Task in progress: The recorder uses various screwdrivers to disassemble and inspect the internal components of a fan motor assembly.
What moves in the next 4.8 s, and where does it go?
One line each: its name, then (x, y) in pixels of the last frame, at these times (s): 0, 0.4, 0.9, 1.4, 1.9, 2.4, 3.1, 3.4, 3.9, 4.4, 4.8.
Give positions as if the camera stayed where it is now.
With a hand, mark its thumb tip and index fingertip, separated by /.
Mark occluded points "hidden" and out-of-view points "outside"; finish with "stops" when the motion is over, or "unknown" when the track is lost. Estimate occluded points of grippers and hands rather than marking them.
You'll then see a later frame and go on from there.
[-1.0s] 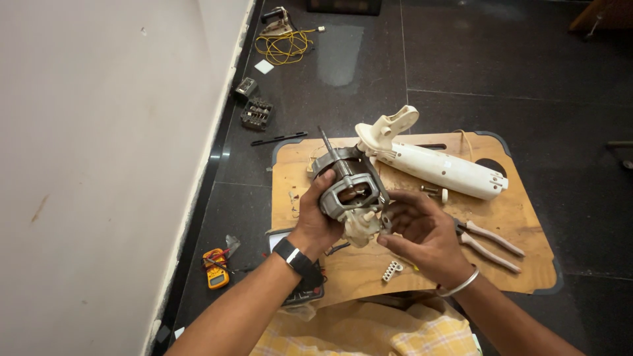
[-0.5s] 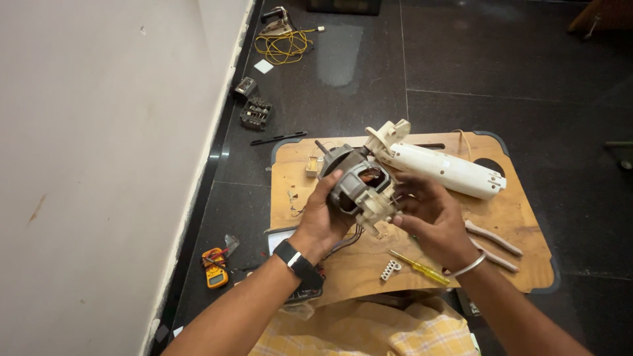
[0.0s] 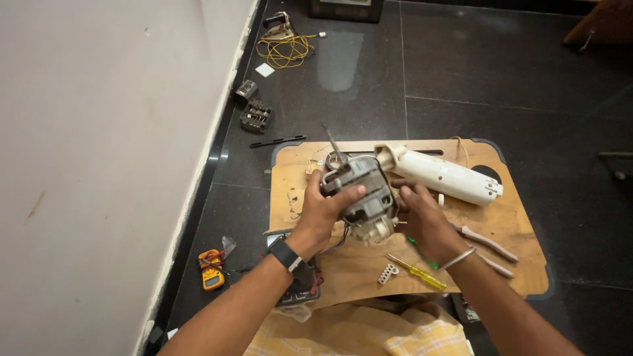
metal fan motor assembly with white plastic bracket: (358, 192) (372, 204) (402, 202) (411, 199) (389, 204) (377, 200) (384, 203) (383, 202) (384, 205) (380, 203) (375, 209)
left hand: (360, 190)/(345, 172) (392, 217)/(354, 178) (375, 199)/(369, 175) (320, 156)/(321, 157) (381, 197)/(387, 198) (370, 189)/(389, 196) (366, 182)/(352, 223) (367, 180)/(351, 223) (367, 184)/(353, 220) (371, 197)/(371, 191) (374, 206)/(385, 191)
right hand: (403, 189)/(390, 184) (404, 187)/(373, 185) (436, 180)/(392, 174) (444, 182)/(402, 175) (426, 182)/(383, 184) (407, 186)/(370, 188) (411, 189)/(367, 203) (406, 191)/(368, 206) (406, 191)/(369, 204) (412, 189)/(373, 192) (407, 201)/(383, 187)

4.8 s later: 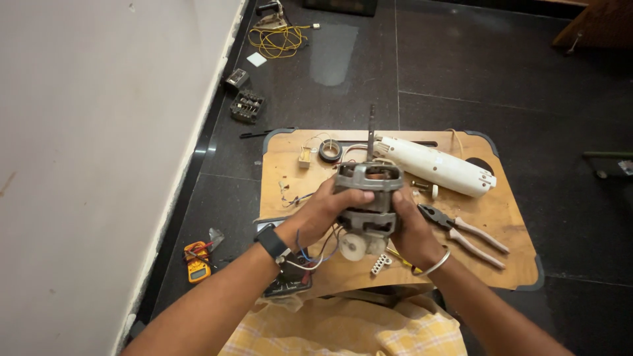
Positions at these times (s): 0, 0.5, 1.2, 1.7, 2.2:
metal fan motor assembly with white plastic bracket: (368, 199) (368, 198) (353, 190) (350, 184) (347, 180)
left hand: (368, 195)/(378, 181) (370, 202)/(370, 176) (328, 178)/(366, 173) (326, 169)/(358, 168) (323, 162)/(357, 162)
right hand: (401, 192)/(376, 178) (384, 204)/(399, 181) (392, 203)/(397, 180) (393, 201)/(392, 180) (394, 198)/(393, 178)

